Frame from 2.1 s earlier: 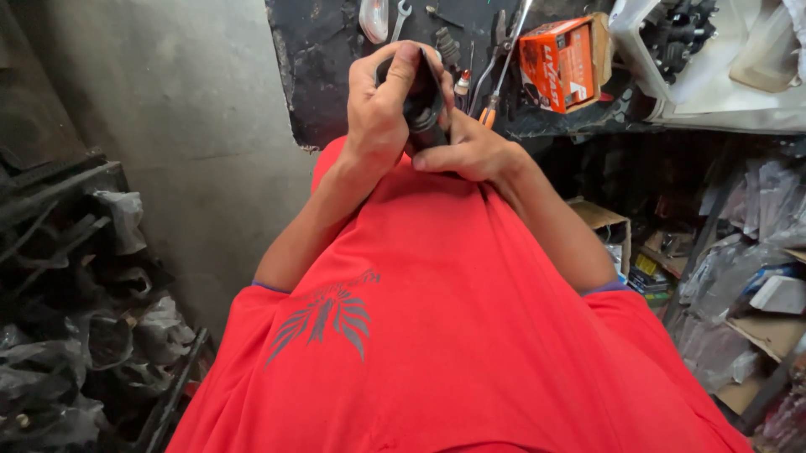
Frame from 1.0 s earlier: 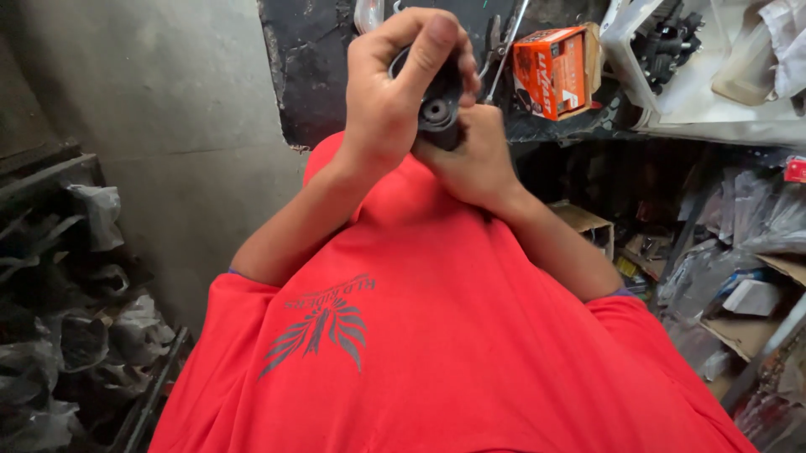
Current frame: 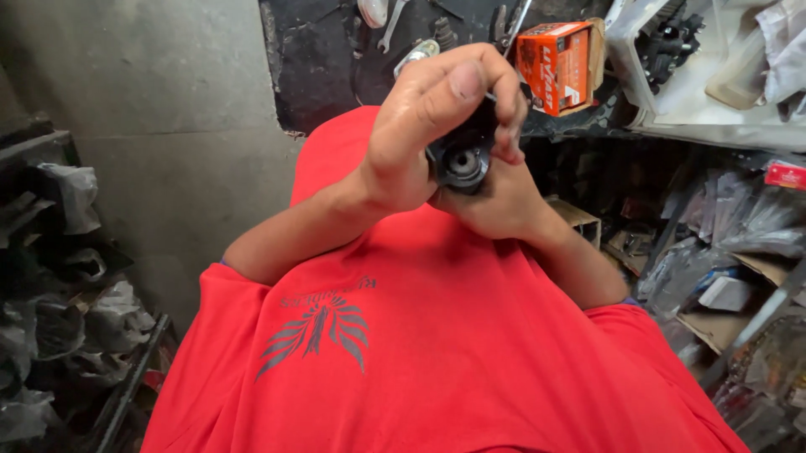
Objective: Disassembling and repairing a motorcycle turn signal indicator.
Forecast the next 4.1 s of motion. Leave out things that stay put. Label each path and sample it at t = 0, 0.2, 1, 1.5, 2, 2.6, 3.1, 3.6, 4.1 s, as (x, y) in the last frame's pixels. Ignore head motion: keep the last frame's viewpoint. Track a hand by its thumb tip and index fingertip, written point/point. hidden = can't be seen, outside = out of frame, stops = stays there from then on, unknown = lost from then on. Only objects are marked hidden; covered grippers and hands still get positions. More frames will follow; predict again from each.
black plastic indicator housing: (466, 138) (457, 139) (476, 139) (479, 142) (459, 168) (457, 181) (431, 146) (428, 137) (460, 171)
dark rubber indicator stem: (462, 162) (461, 160) (473, 164) (478, 166) (463, 194) (456, 207) hidden hidden hidden
left hand: (466, 71)/(502, 109) (488, 86)/(489, 135) (423, 77)/(509, 115) (483, 204)/(489, 127) (449, 200)/(499, 147) (450, 160)/(484, 165) (445, 100)/(411, 107) (430, 95)/(398, 95) (432, 156)/(436, 134)
right hand: (429, 193)/(435, 142) (432, 174)/(445, 143) (436, 187)/(446, 149) (440, 176)/(457, 173) (446, 214)/(449, 188) (433, 240)/(432, 183) (421, 192)/(417, 164) (412, 168)/(432, 168) (437, 192)/(457, 181)

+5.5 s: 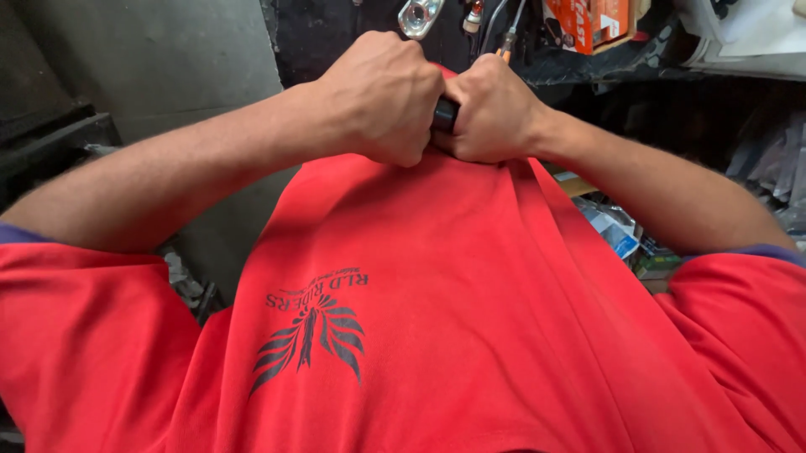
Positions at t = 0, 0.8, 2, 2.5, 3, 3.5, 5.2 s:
black plastic indicator housing: (441, 113) (411, 10) (438, 89) (427, 79) (427, 4) outside (366, 4)
left hand: (400, 127)/(387, 113) (391, 31)/(387, 16) (415, 99)/(415, 76) (413, 104)/(412, 79) (407, 10)/outside (247, 10)/outside outside
right hand: (425, 131)/(452, 112) (414, 29)/(417, 15) (442, 108)/(473, 84) (442, 99)/(466, 84) outside/(450, 2) (581, 19)/(614, 23) outside

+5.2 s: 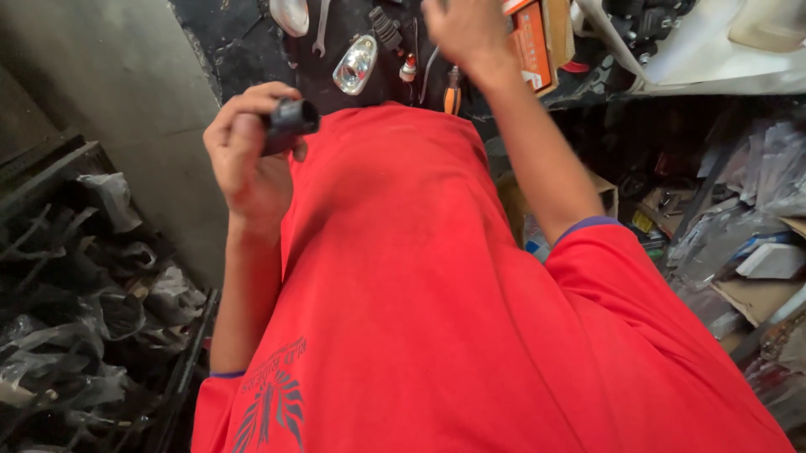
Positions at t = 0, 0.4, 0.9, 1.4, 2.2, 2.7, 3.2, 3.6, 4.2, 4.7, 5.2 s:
black plastic indicator housing: (285, 123) (290, 117) (291, 111) (294, 111) (305, 121) (275, 145) (311, 256) (315, 256) (186, 191) (265, 149) (289, 146)
grey ribbed rubber stem with bolt: (385, 29) (388, 22) (402, 96) (379, 158) (373, 166) (371, 171) (368, 169) (365, 167) (362, 164) (397, 103) (403, 122)
left hand: (242, 121)/(276, 108) (286, 147)/(280, 88) (249, 109)/(275, 51) (240, 94)/(290, 54) (261, 107)/(298, 62) (271, 152)/(273, 94) (349, 340)/(337, 181) (356, 345)/(340, 190) (61, 230)/(187, 139) (172, 122)/(261, 111) (210, 121)/(286, 109)
right hand: (413, 18)/(424, 14) (384, 40)/(393, 15) (433, 92)/(379, 88) (414, 150)/(364, 141) (409, 161)/(362, 143) (385, 182)/(362, 143) (376, 194)/(359, 180) (380, 195)/(371, 184) (387, 180)/(364, 145) (429, 110)/(392, 87) (435, 114)/(405, 89)

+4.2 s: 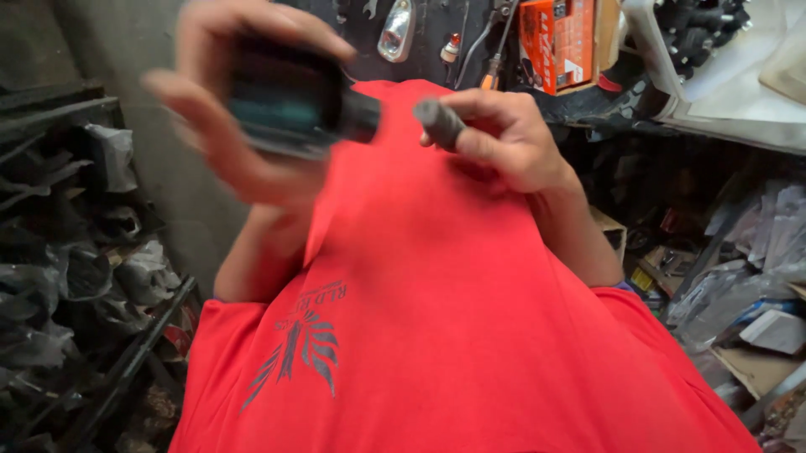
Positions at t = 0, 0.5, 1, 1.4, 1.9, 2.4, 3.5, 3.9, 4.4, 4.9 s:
black plastic indicator housing: (292, 98) (345, 87) (371, 89) (385, 91) (401, 60) (395, 55) (413, 85) (436, 141) (433, 143) (436, 130)
grey ribbed rubber stem with bolt: (442, 123) (488, 66) (489, 88) (479, 93) (486, 113) (467, 118) (479, 144) (463, 136) (474, 155) (472, 165)
left hand: (169, 101)/(295, 45) (264, 33)/(348, 47) (305, 40)/(373, 50) (327, 37)/(388, 53) outside/(407, 11) outside/(394, 1) (383, 41)/(405, 38) (423, 207)/(453, 83) (401, 135)/(462, 91) (411, 108)/(450, 88)
right hand: (458, 147)/(434, 109) (515, 82)/(476, 54) (520, 88)/(488, 58) (472, 127)/(505, 37) (472, 143)/(487, 94) (465, 148)/(481, 98) (453, 147)/(484, 111) (464, 162)/(492, 114) (470, 173)/(479, 132) (452, 187)/(479, 129)

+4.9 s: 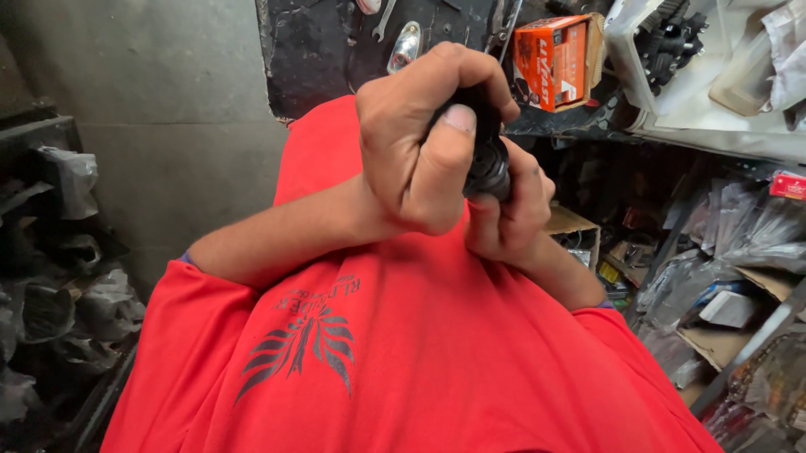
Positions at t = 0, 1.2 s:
black plastic indicator housing: (479, 138) (462, 141)
left hand: (457, 118)/(492, 99) (432, 156)/(489, 107)
right hand: (473, 195)/(496, 139) (469, 180)/(472, 145)

